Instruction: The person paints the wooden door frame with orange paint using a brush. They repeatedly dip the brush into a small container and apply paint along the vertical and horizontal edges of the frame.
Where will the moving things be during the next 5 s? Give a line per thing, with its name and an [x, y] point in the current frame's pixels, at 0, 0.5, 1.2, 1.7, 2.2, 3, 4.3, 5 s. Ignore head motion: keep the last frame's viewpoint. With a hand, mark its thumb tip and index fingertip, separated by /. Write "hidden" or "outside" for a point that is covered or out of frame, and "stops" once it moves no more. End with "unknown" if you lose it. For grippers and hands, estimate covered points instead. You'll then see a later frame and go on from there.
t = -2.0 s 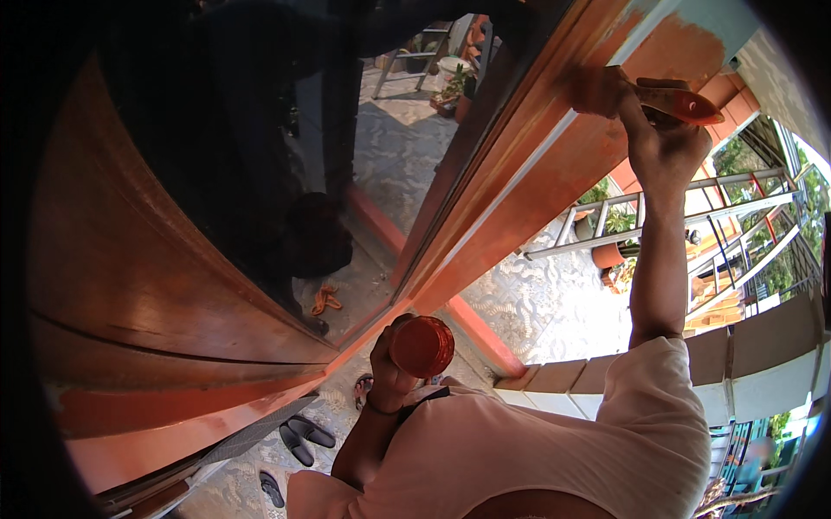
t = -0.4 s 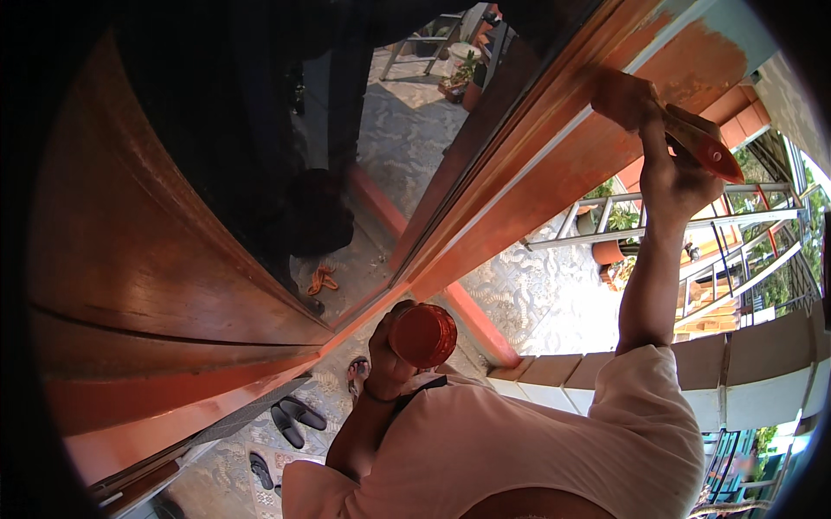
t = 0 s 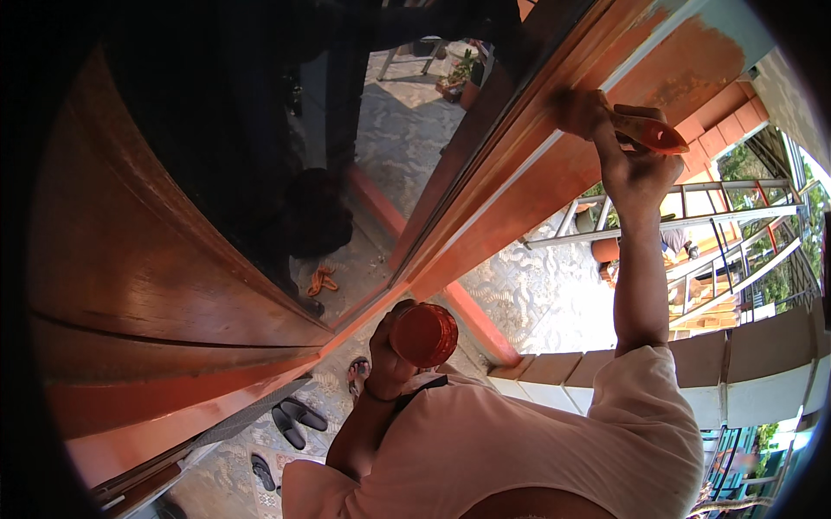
paintbrush with orange-tipped handle: [621, 125] [588, 160] [593, 153] [746, 63] [715, 50] [696, 101] [603, 151] [586, 156]
small orange paint container: [425, 335] [423, 335] [422, 334] [422, 332] [423, 334] [415, 334] [420, 356] [411, 355]
left hand: [380, 313]/[411, 302] [378, 313]/[410, 303] [381, 312]/[411, 302] [384, 310]/[415, 301] [383, 312]/[413, 304] [378, 314]/[409, 305] [405, 340]/[429, 320] [396, 336]/[422, 317]
right hand: [597, 112]/[603, 110] [572, 153]/[579, 146] [582, 151]/[585, 143] [730, 53]/[743, 51] [700, 43]/[706, 38] [681, 102]/[693, 95] [597, 134]/[594, 144] [595, 159]/[595, 161]

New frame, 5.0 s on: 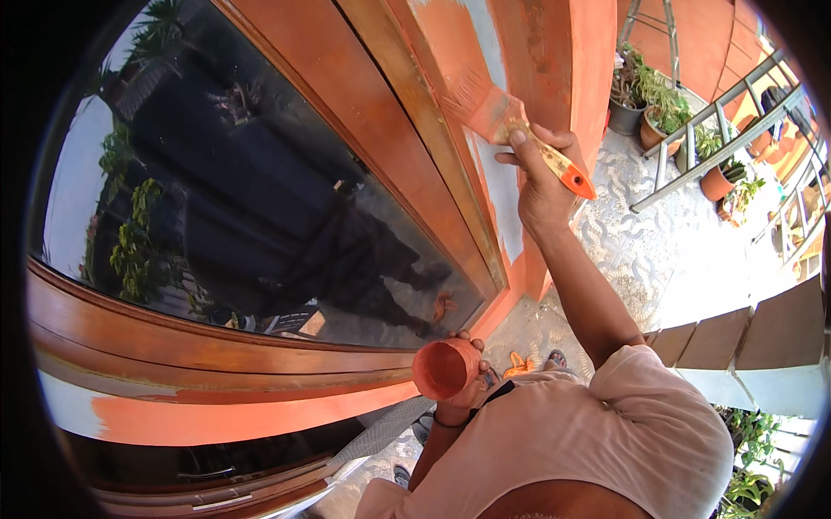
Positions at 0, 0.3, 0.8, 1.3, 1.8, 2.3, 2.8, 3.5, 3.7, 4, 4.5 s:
paintbrush with orange-tipped handle: [517, 132] [533, 104] [502, 149] [515, 226] [560, 290] [571, 323] [539, 336] [530, 279] [522, 271] [522, 259] [525, 241]
small orange paint container: [445, 368] [440, 370] [447, 372] [465, 371] [462, 380] [458, 377] [453, 381] [479, 412] [495, 416] [493, 413] hidden
left hand: [430, 354]/[453, 335] [425, 357]/[450, 339] [431, 358]/[452, 337] [449, 356]/[473, 334] [450, 362]/[471, 341] [437, 356]/[467, 338] [427, 361]/[460, 341] [460, 401]/[474, 373] [473, 403]/[486, 376] [473, 401]/[485, 373] unknown
right hand: [524, 131]/[537, 128] [526, 118]/[534, 95] [502, 170]/[495, 156] [521, 239]/[509, 229] [570, 283]/[563, 283] [585, 319]/[580, 321] [562, 342]/[548, 340] [533, 284]/[535, 285] [522, 274]/[526, 274] [522, 262]/[523, 265] [532, 255]/[524, 248]

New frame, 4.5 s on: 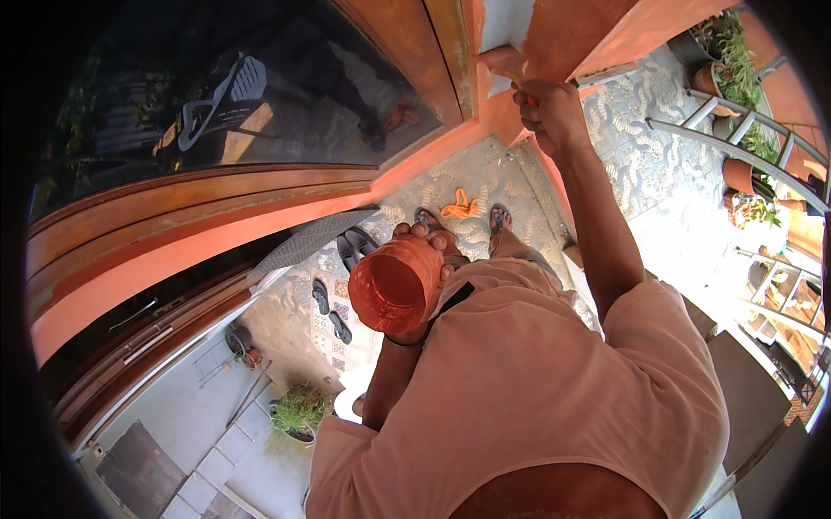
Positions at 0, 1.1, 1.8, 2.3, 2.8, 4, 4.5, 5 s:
paintbrush with orange-tipped handle: [518, 79] [513, 108] [528, 105] [513, 94] [510, 107] [518, 64] [510, 26] [516, 112]
right hand: [519, 101]/[513, 87] [525, 126]/[531, 122] [538, 121]/[541, 123] [518, 115]/[519, 105] [508, 118]/[515, 118] [527, 77]/[525, 89] [513, 45]/[516, 54] [517, 108]/[524, 126]

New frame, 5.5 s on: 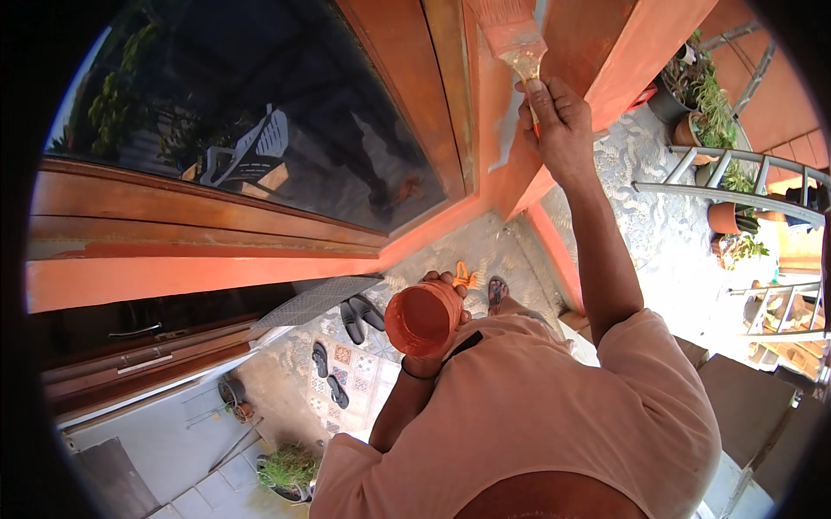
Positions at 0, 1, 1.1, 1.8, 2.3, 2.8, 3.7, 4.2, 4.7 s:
paintbrush with orange-tipped handle: [525, 58] [528, 81] [502, 58] [488, 73] [498, 35] [504, 220] [539, 232] [557, 256] [465, 245]
small orange paint container: [423, 318] [412, 317] [415, 315] [423, 311] [421, 311] [418, 335] [440, 297] [464, 249] [451, 246]
left hand: [398, 298]/[433, 275] [392, 299]/[421, 272] [397, 297]/[426, 269] [412, 287]/[435, 265] [407, 288]/[433, 264] [401, 312]/[426, 289] [423, 276]/[452, 255] [427, 233]/[452, 220] [409, 229]/[429, 219]
right hand: [533, 87]/[518, 99] [520, 105]/[518, 115] [510, 92]/[513, 102] [495, 96]/[502, 106] [504, 72]/[509, 83] [503, 221]/[505, 228] [543, 252]/[547, 250] [584, 280]/[579, 249] [505, 258]/[488, 237]

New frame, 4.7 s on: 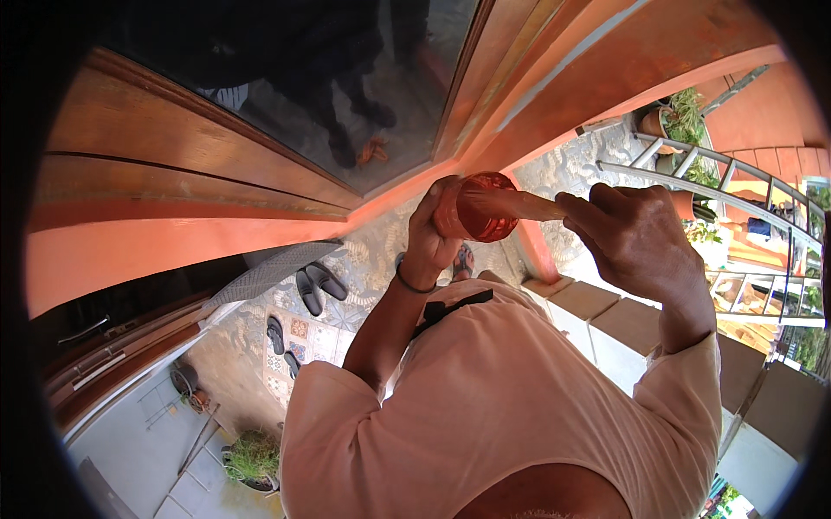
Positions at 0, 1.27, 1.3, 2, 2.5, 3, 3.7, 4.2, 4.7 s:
paintbrush with orange-tipped handle: [539, 209] [526, 211] [530, 207] [542, 236] [581, 151] outside outside hidden outside
small orange paint container: [476, 208] [463, 215] [461, 212] [465, 198] [450, 200] [432, 219] [446, 210] [443, 217] [447, 226]
left hand: [429, 185]/[454, 177] [415, 190]/[439, 181] [413, 189]/[437, 180] [422, 171]/[451, 163] [422, 180]/[459, 172] [411, 201]/[445, 188] [423, 192]/[458, 177] [416, 198]/[455, 186] [425, 214]/[457, 194]
right hand: [580, 226]/[570, 203] [556, 219]/[554, 209] [560, 215]/[559, 204] [561, 260]/[575, 243] [578, 190]/[594, 182] [672, 3]/[679, 2] [661, 24]/[660, 19] [686, 8]/[684, 4] [675, 8]/[676, 10]

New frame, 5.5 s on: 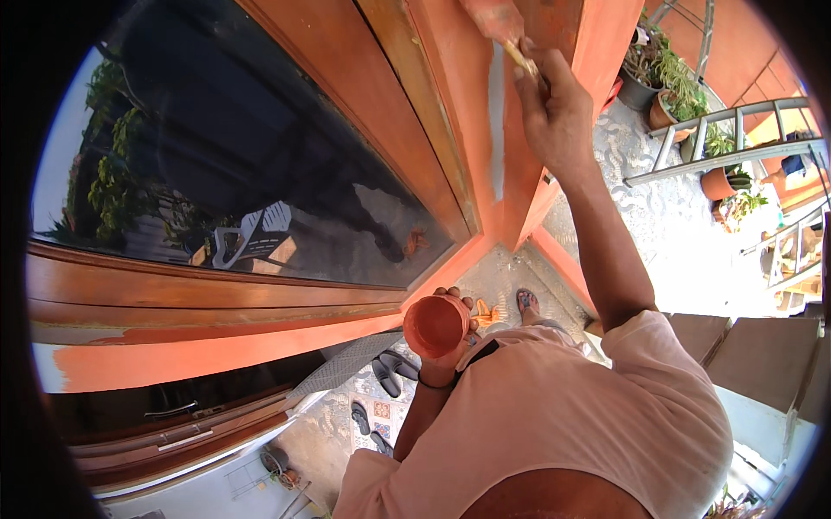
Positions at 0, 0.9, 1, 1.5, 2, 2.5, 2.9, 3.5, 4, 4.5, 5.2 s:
paintbrush with orange-tipped handle: [510, 42] [511, 234] [509, 235] [503, 214] [508, 230] [509, 238] [507, 190] [499, 195] [507, 196] [546, 84] [516, 162]
small orange paint container: [436, 326] [430, 341] [429, 344] [420, 349] [429, 341] [425, 347] [432, 341] [434, 341] [437, 333] [431, 324] [439, 317]
left hand: [413, 313]/[443, 290] [413, 324]/[437, 301] [411, 328]/[434, 304] [403, 331]/[426, 310] [412, 319]/[439, 303] [406, 325]/[435, 306] [415, 320]/[444, 301] [417, 319]/[443, 299] [420, 314]/[449, 293] [419, 305]/[446, 289] [423, 300]/[452, 282]
right hand: [518, 72]/[523, 52] [514, 240]/[519, 244] [515, 239]/[522, 246] [502, 215]/[501, 228] [509, 232]/[509, 240] [508, 246]/[510, 249] [513, 200]/[509, 205] [507, 208]/[499, 212] [510, 203]/[513, 214] [566, 125]/[546, 139] [526, 176]/[524, 191]

